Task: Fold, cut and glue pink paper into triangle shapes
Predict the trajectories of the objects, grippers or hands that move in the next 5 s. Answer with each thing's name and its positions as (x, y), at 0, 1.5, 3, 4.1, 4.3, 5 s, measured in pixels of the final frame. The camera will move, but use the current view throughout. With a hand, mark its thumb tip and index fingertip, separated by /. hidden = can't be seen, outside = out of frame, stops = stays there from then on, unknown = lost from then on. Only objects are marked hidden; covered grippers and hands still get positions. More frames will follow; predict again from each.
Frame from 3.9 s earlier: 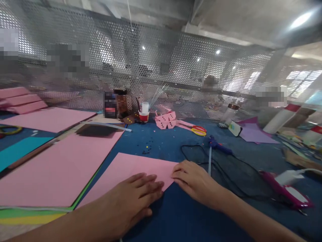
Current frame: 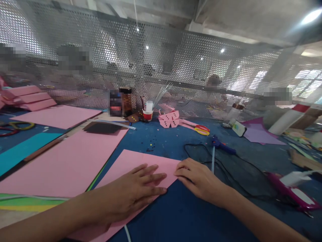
pink paper sheet with creases: (130, 171) (132, 182) (129, 186) stops
left hand: (150, 199)/(169, 193) (144, 195)/(164, 200) (144, 196)/(161, 206) (142, 192)/(149, 203) (143, 195)/(150, 203) (141, 193)/(148, 204)
right hand: (181, 178)/(175, 177) (181, 177)/(175, 177) (181, 178)/(174, 177) (162, 214)/(150, 206) (162, 215)/(150, 207) (160, 219)/(144, 211)

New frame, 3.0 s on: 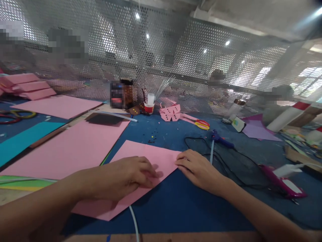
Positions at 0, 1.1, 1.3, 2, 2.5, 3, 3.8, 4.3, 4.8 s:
left hand: (147, 181)/(163, 190) (145, 178)/(152, 188) (146, 181)/(153, 187) (144, 179)/(150, 188) (144, 179)/(153, 187) (142, 181)/(154, 186) (142, 184)/(153, 189) unknown
right hand: (181, 168)/(175, 167) (163, 198)/(152, 191) (163, 198)/(152, 192) (162, 201)/(147, 195) (158, 205)/(144, 197) (156, 208)/(140, 200) (151, 208)/(130, 203) (148, 208)/(132, 204) (150, 206)/(139, 201)

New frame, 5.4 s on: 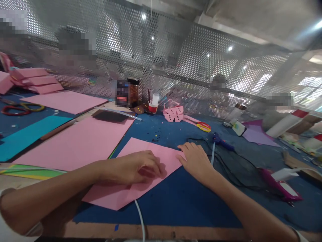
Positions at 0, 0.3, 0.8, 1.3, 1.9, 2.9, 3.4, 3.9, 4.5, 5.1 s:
pink paper sheet with creases: (136, 168) (136, 168) (139, 166) (159, 151) (162, 150) stops
left hand: (151, 181)/(165, 180) (153, 181)/(165, 180) (156, 178)/(168, 180) (152, 168)/(163, 173) (152, 165)/(161, 170) (153, 165)/(162, 167) (152, 165)/(162, 167) (152, 166)/(163, 166) (149, 164)/(164, 166) (153, 176)/(162, 171)
right hand: (178, 155)/(178, 148) (179, 152)/(181, 150) (181, 150)/(184, 150) (188, 140)/(187, 140) (166, 181)/(157, 178) (165, 185)/(150, 181) (165, 185)/(145, 181) (167, 183)/(151, 177) (168, 182)/(156, 177) (164, 170)/(168, 165)

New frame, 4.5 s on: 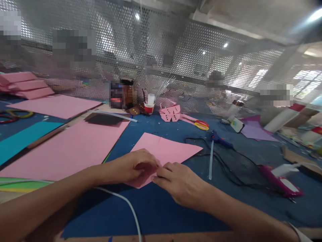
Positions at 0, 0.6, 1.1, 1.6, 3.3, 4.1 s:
scissors with red and yellow handles: (201, 125) (201, 125) (201, 125) (201, 125) hidden (209, 124)
left hand: (145, 169)/(160, 169) (149, 181)/(159, 174) (148, 181)/(160, 181) (151, 180)/(165, 177) (155, 175)/(160, 175) (149, 181)/(166, 176)
right hand: (165, 186)/(153, 181) (161, 173)/(166, 168) (171, 168)/(169, 165) (169, 170)/(168, 164) unknown

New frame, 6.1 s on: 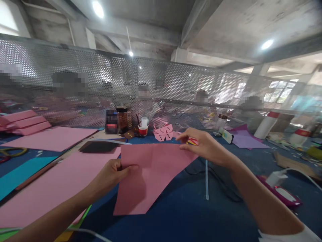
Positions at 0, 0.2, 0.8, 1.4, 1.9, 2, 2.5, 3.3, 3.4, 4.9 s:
pink paper sheet with creases: (147, 172) (143, 156) (141, 165) (155, 177) (154, 172) (155, 173) (155, 167) (155, 159) stops
left hand: (138, 167)/(133, 172) (131, 156)/(130, 161) (133, 157)/(137, 154) (138, 162)/(142, 156) (137, 163)/(139, 159) (137, 163)/(139, 159) (138, 164)/(138, 156) (134, 161)/(133, 153) (133, 161)/(133, 154) (128, 160)/(131, 156)
right hand: (182, 144)/(178, 140) (181, 134)/(184, 131) (161, 161)/(162, 157) (180, 164)/(175, 162) (177, 164)/(175, 163) (178, 163)/(176, 162) (179, 163)/(177, 158) (180, 161)/(179, 158) (180, 161)/(179, 159) (185, 162)/(181, 161)

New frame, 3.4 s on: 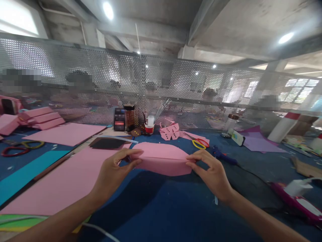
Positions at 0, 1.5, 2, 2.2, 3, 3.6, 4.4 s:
pink paper sheet with creases: (162, 159) (165, 159) (168, 162) (170, 164) (172, 162) (173, 160) (171, 164)
left hand: (141, 159)/(140, 152) (136, 158)/(139, 154) (136, 159)/(138, 157) (136, 159)/(137, 156) (134, 158)/(137, 155) (134, 160)/(138, 158) (135, 160)/(134, 158)
right hand: (189, 162)/(187, 160) (194, 164)/(190, 162) (194, 164)/(193, 162) (196, 164)/(196, 161) (198, 161)/(196, 155) (204, 160)/(202, 159) (210, 161)/(208, 161)

